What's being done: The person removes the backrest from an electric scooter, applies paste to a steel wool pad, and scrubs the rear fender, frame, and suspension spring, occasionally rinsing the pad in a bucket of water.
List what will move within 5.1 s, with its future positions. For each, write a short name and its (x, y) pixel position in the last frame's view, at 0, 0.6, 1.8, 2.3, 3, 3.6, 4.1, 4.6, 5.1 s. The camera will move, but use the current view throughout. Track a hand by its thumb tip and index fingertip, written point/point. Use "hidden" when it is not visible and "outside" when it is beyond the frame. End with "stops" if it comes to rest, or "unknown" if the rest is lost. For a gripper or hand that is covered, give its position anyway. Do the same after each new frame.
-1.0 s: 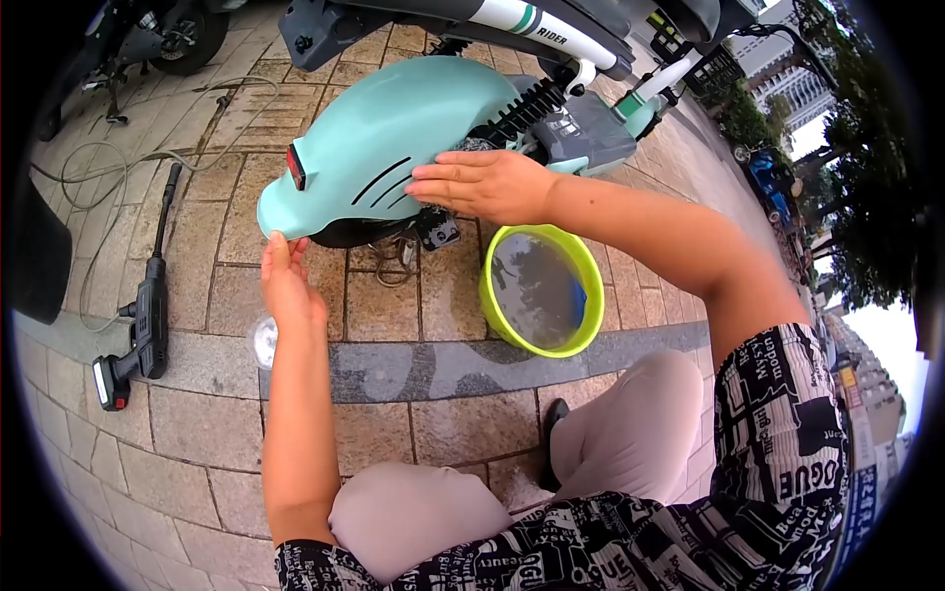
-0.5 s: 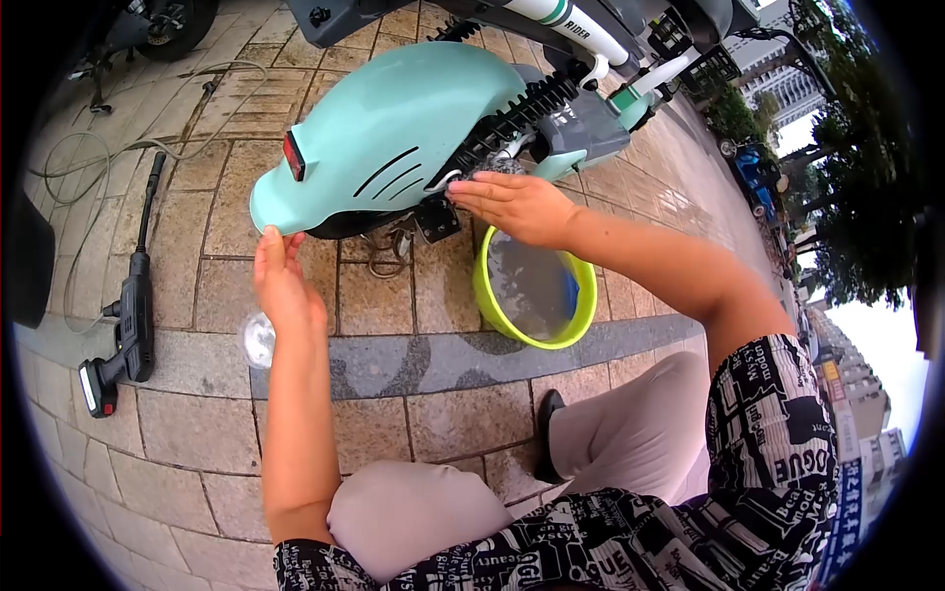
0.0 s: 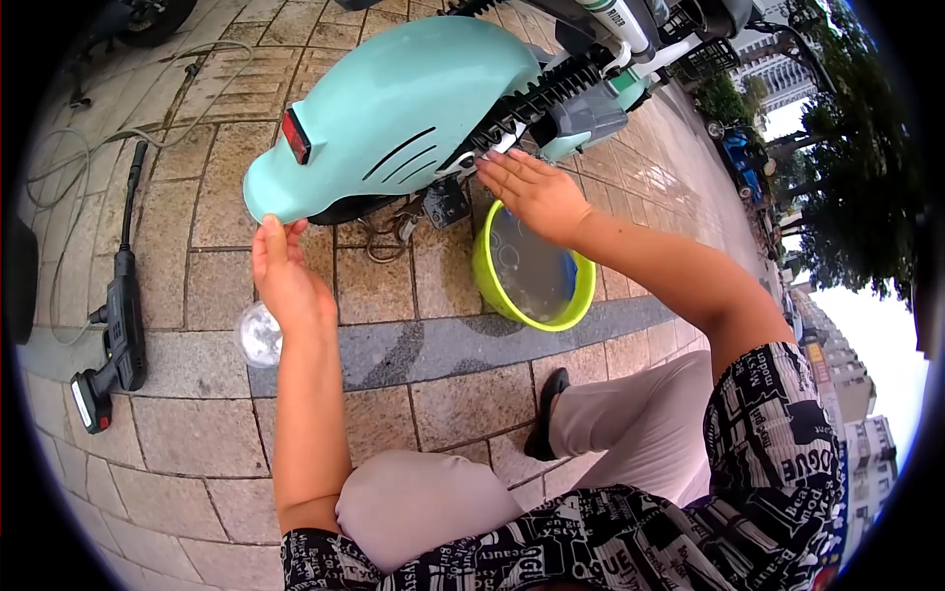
steel wool pad: hidden hidden (595, 134) (616, 177) (566, 231) (563, 173) (550, 147) (535, 120) (517, 120)
left hand: (266, 216)/(278, 215) (267, 216)/(276, 212) (528, 262)/(524, 261) (570, 166)/(556, 165) (514, 202)/(505, 200) (525, 161)/(514, 151) (537, 60)/(526, 47) (523, 104)/(517, 99) (491, 130)/(477, 131)
right hand: (503, 206)/(466, 181) (507, 199)/(474, 168) (592, 147)/(600, 118) (632, 176)/(614, 148) (568, 228)/(538, 195) (557, 162)/(541, 154) (546, 77)/(536, 54) (519, 123)/(514, 110) (502, 125)/(496, 116)

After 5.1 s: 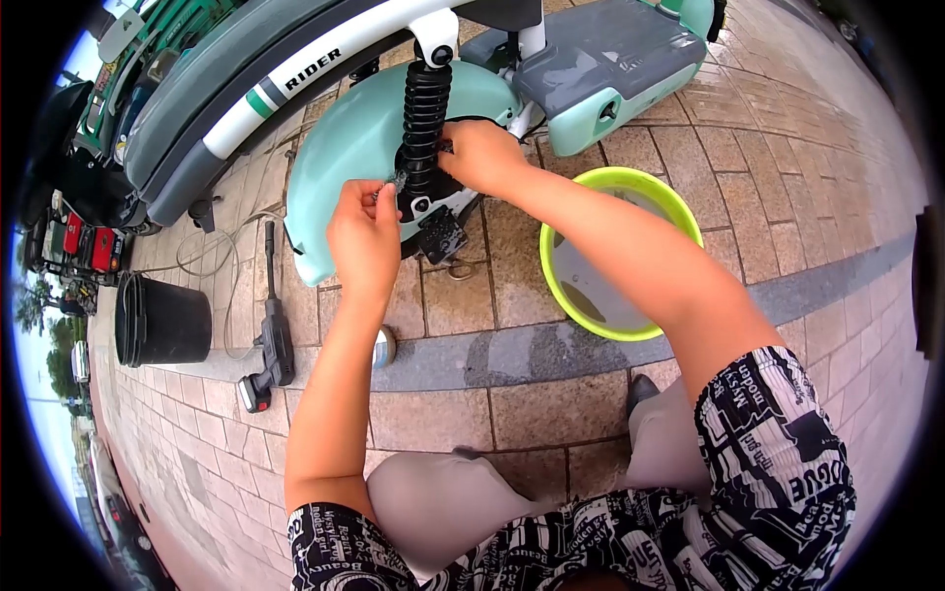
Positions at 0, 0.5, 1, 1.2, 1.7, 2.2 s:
steel wool pad: (444, 146) (449, 176) (442, 180) (442, 186) (463, 187) (448, 185)
left hand: (391, 187)/(383, 193) (413, 188)/(422, 201) (445, 193)/(455, 215) (444, 200)/(458, 224) (430, 193)/(432, 212) (464, 213)/(460, 230)
right hand: (440, 156)/(439, 146) (456, 186)/(456, 165) (458, 184)/(459, 169) (459, 189)/(461, 176) (478, 195)/(480, 183) (457, 178)/(460, 165)

